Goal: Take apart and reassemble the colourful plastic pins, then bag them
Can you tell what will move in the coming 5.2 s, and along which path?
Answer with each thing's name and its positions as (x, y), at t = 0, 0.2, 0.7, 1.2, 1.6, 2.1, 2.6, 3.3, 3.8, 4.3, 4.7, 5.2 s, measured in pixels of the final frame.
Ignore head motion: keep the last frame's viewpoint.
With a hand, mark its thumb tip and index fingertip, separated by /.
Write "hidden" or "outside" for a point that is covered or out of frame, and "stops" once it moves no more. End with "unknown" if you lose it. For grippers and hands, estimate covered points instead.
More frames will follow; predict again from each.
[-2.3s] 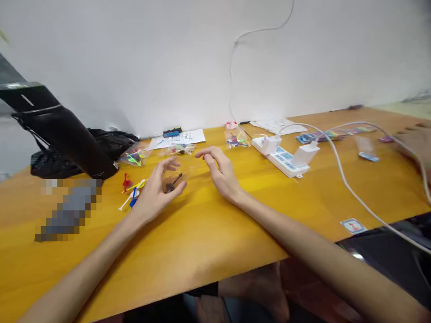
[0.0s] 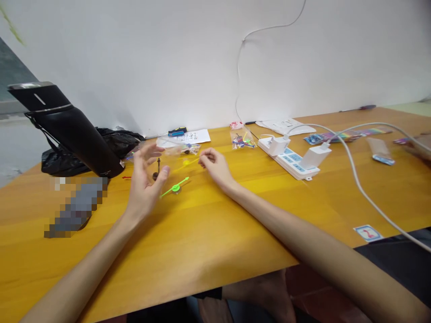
clear plastic bag: (164, 156) (179, 168) (181, 173) (183, 173) (180, 174) (179, 170) (178, 166) (173, 159) (180, 167) (183, 172) (184, 174) (182, 176)
yellow plastic pin: (187, 162) (208, 140) (188, 163) (189, 168) (186, 176) (184, 183) (181, 177) (174, 171) (177, 179) (179, 181) (181, 183) (170, 177)
green plastic pin: (176, 188) (176, 188) (176, 188) (176, 188) (176, 188) hidden hidden (186, 176) (211, 143) (213, 153) (191, 171) (184, 180)
left hand: (170, 166)/(160, 145) (184, 178)/(178, 153) (188, 181)/(182, 159) (188, 182)/(182, 158) (189, 183)/(184, 159) (191, 186)/(180, 157) (185, 181)/(174, 155) (179, 175)/(162, 151) (180, 182)/(170, 159) (180, 184)/(174, 162) (182, 187)/(177, 164) (181, 186)/(177, 164)
right hand: (201, 157)/(201, 158) (226, 138)/(227, 139) (199, 160)/(200, 161) (202, 156)/(204, 158) (188, 168)/(183, 175) (192, 156)/(191, 160) (211, 144)/(207, 131) (195, 167)/(193, 166) (224, 137)/(226, 137) (226, 141)/(225, 142) (198, 158)/(194, 159) (193, 171)/(187, 172)

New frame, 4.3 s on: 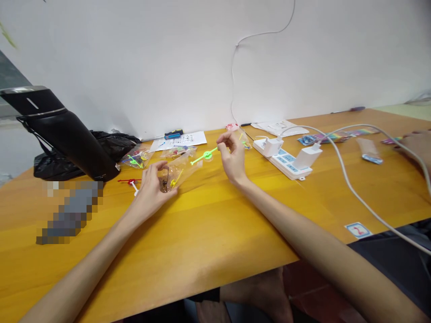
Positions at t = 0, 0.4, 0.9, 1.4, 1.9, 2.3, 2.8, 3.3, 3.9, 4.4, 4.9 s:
clear plastic bag: (179, 174) (179, 176) (178, 178) (172, 166) (119, 146) (120, 146) (126, 148) (168, 166) (172, 168) stops
yellow plastic pin: (174, 183) (176, 185) (166, 179) (154, 173) (141, 165) (143, 164) (143, 166) hidden hidden hidden (166, 188)
green plastic pin: (207, 155) (186, 173) (180, 182) (172, 169) (130, 153) (130, 156) (132, 157) (164, 171) (168, 176) (168, 179) (173, 179)
white plastic pin: (136, 191) (136, 191) (136, 191) (136, 191) (140, 190) (143, 189) (146, 188) (185, 151) (190, 154) (168, 178) (163, 169)
left hand: (176, 186)/(169, 164) (178, 189)/(173, 166) (177, 188)/(172, 166) (175, 176)/(164, 162) (141, 155)/(140, 154) (142, 155)/(133, 150) (144, 157)/(136, 152) (173, 176)/(161, 160) (173, 181)/(162, 162) (175, 183)/(165, 163) (170, 170)/(168, 162)
right hand: (220, 143)/(219, 144) (193, 160)/(189, 161) (188, 173)/(182, 174) (210, 146)/(203, 143) (170, 208)/(156, 204) (154, 212)/(142, 204) (163, 194)/(154, 194) (199, 147)/(197, 145) (204, 147)/(199, 151) (181, 175)/(180, 171) (197, 151)/(186, 155)

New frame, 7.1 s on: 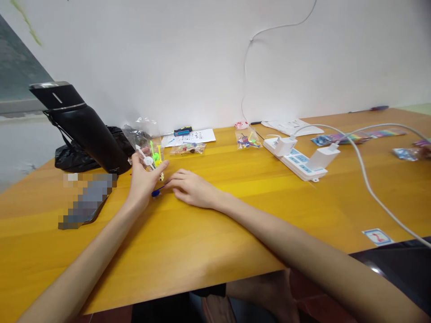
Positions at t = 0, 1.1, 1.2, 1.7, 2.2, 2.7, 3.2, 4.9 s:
clear plastic bag: (147, 145) (168, 154) (169, 154) (175, 158) (186, 166) (187, 167) (186, 172) (156, 144)
yellow plastic pin: (160, 163) (171, 173) (172, 173) hidden hidden hidden hidden hidden
green plastic pin: (156, 157) (170, 164) (171, 165) (175, 167) (180, 173) (182, 174) (183, 176) (160, 151)
white plastic pin: (148, 161) (162, 167) (163, 168) (167, 169) (173, 173) (175, 174) (177, 176) (154, 164)
blue plastic pin: (156, 193) (185, 162) (188, 165) (201, 167) (212, 146) (206, 158) (192, 177) (164, 161)
left hand: (167, 162)/(151, 149) (179, 171)/(167, 156) (180, 171)/(169, 156) (184, 174)/(174, 158) (184, 181)/(178, 160) (185, 181)/(179, 161) (187, 184)/(182, 162) (174, 164)/(159, 150)
right hand: (174, 189)/(164, 190) (192, 170)/(187, 167) (195, 172)/(191, 172) (196, 171)/(193, 168) (216, 144)/(213, 141) (210, 154)/(206, 153) (202, 170)/(193, 173) (165, 185)/(157, 183)

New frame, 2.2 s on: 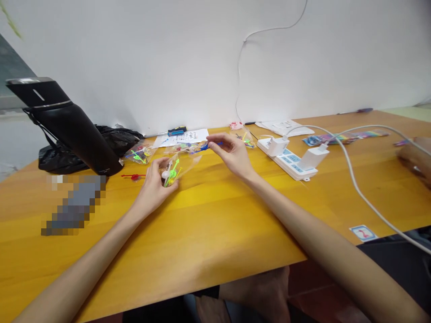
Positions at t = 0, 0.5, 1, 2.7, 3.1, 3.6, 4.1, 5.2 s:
clear plastic bag: (179, 167) (180, 168) (179, 172) (148, 144) (159, 153) (181, 168) (183, 170) (183, 173)
green plastic pin: (173, 173) (175, 175) (176, 177) (152, 151) (159, 156) (173, 174) (174, 176) hidden
white plastic pin: (166, 174) (169, 175) (170, 177) (145, 165) (152, 167) (167, 174) (168, 176) (172, 176)
blue plastic pin: (205, 146) (197, 159) (183, 178) (157, 161) (163, 164) (177, 175) (179, 177) (180, 182)
red plastic pin: (134, 178) (134, 178) (134, 178) (134, 178) (169, 177) (214, 150) (208, 156) (187, 179)
left hand: (177, 182)/(171, 161) (179, 182)/(172, 162) (180, 185)/(176, 162) (166, 165)/(151, 150) (171, 167)/(157, 152) (180, 181)/(172, 162) (180, 183)/(173, 164) (185, 185)/(178, 165)
right hand: (210, 144)/(206, 141) (203, 154)/(199, 153) (195, 171)/(186, 173) (158, 186)/(149, 184) (187, 178)/(180, 176) (220, 139)/(222, 135) (211, 144)/(214, 142) (193, 169)/(188, 168)

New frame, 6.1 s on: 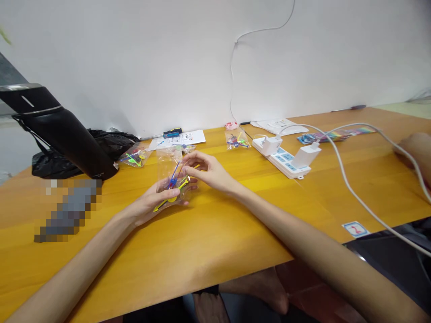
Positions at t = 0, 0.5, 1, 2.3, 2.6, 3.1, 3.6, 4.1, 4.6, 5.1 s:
clear plastic bag: (173, 178) (175, 186) (188, 174) (175, 228) (175, 230) (176, 229) (184, 216) (189, 197) (188, 194) (182, 183)
yellow plastic pin: (170, 200) (172, 208) (185, 190) (164, 248) (164, 247) (166, 243) (174, 233) (185, 214) (187, 212) (178, 201)
green plastic pin: (182, 186) (183, 196) (193, 185) (176, 239) (176, 238) (177, 232) (185, 220) (192, 203) (193, 202) (185, 192)
blue plastic pin: (173, 180) (177, 189) (187, 178) (171, 227) (172, 224) (170, 220) (177, 210) (183, 194) (182, 196) (177, 185)
red plastic pin: hidden hidden (191, 173) (181, 220) (180, 219) (179, 214) (182, 206) (184, 198) (187, 190) (182, 181)
left hand: (181, 190)/(189, 173) (183, 194)/(192, 178) (191, 192)/(191, 176) (176, 173)/(176, 168) (178, 182)/(185, 179) (180, 186)/(177, 194) (176, 179)/(178, 178) (171, 172)/(168, 165) (177, 176)/(182, 172) (167, 165)/(169, 162)
right hand: (183, 169)/(183, 165) (195, 164)/(184, 161) (201, 149)/(200, 153) (185, 169)/(178, 163) (184, 178)/(181, 179) (182, 191)/(183, 193) (190, 168)/(186, 171) (192, 158)/(190, 155) (192, 154)/(191, 152) (186, 159)/(191, 145)

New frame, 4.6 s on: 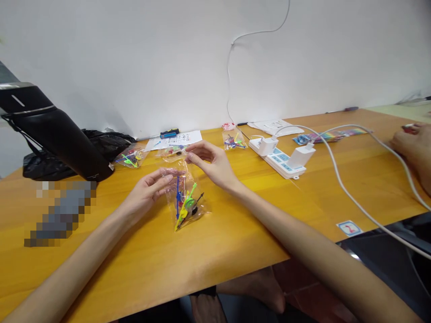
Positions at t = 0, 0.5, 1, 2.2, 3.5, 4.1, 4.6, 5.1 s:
clear plastic bag: (185, 195) (179, 183) (177, 188) (178, 190) (188, 164) (193, 162) (233, 145) (229, 141)
yellow plastic pin: (183, 213) (175, 202) (171, 207) (172, 206) (185, 170) (191, 168) hidden hidden
green plastic pin: (189, 203) (182, 192) (180, 200) (181, 199) (193, 162) (197, 161) (236, 145) hidden
blue plastic pin: (178, 196) (174, 186) (172, 190) (174, 190) (185, 161) (189, 158) hidden hidden
red plastic pin: (183, 190) (179, 182) (178, 184) (179, 184) hidden hidden hidden hidden
left hand: (173, 176)/(179, 173) (163, 166)/(165, 162) (159, 166)/(153, 152) (166, 169)/(172, 170) stops
right hand: (189, 155)/(187, 153) (182, 159)/(187, 146) (185, 162)/(185, 144) (188, 160)/(189, 164) (196, 158)/(196, 155) (199, 156)/(198, 154) (241, 142)/(240, 138) (230, 150)/(231, 137)

